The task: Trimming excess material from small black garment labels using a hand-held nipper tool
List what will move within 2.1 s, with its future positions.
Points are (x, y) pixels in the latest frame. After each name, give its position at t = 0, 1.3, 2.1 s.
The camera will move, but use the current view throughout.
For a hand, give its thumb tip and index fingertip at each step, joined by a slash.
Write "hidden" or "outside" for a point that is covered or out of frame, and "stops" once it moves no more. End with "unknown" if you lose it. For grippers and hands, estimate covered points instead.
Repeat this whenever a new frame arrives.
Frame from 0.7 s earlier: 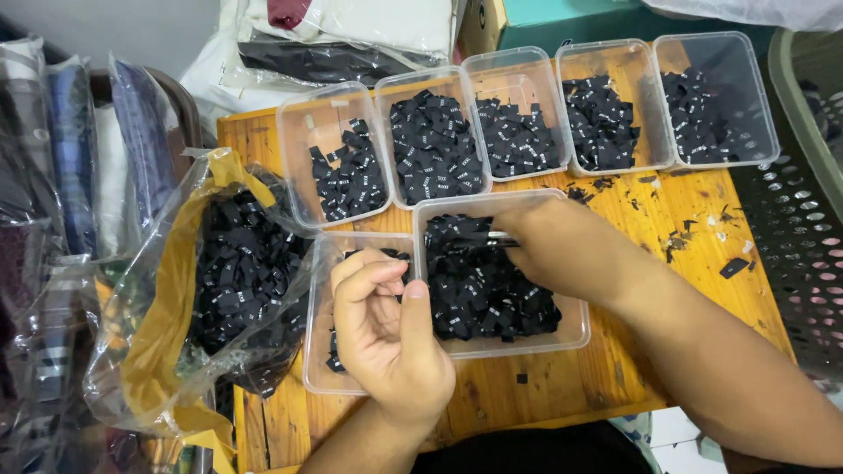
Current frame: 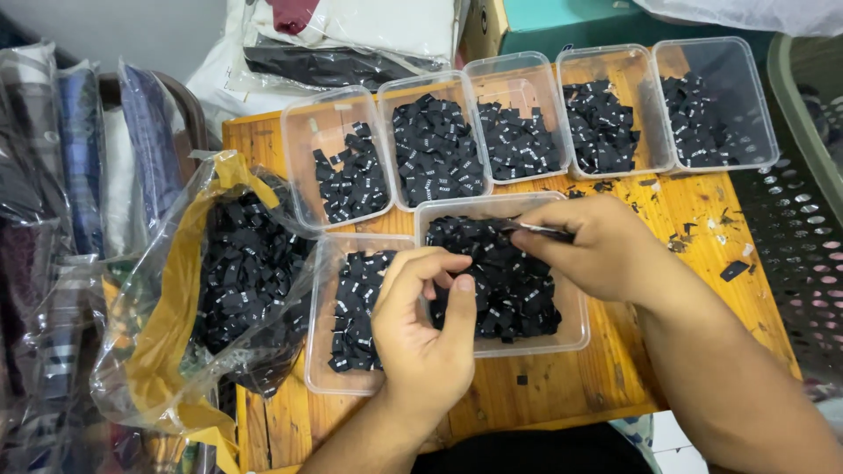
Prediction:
metal thread nipper: (541, 230) (608, 326) (625, 336)
small black garment label: hidden (577, 309) (624, 320)
left hand: (463, 275)/(468, 266) (566, 316)/(575, 300) (621, 321)/(622, 319)
right hand: (516, 239)/(509, 237) (620, 346)/(596, 337) (636, 356)/(608, 349)

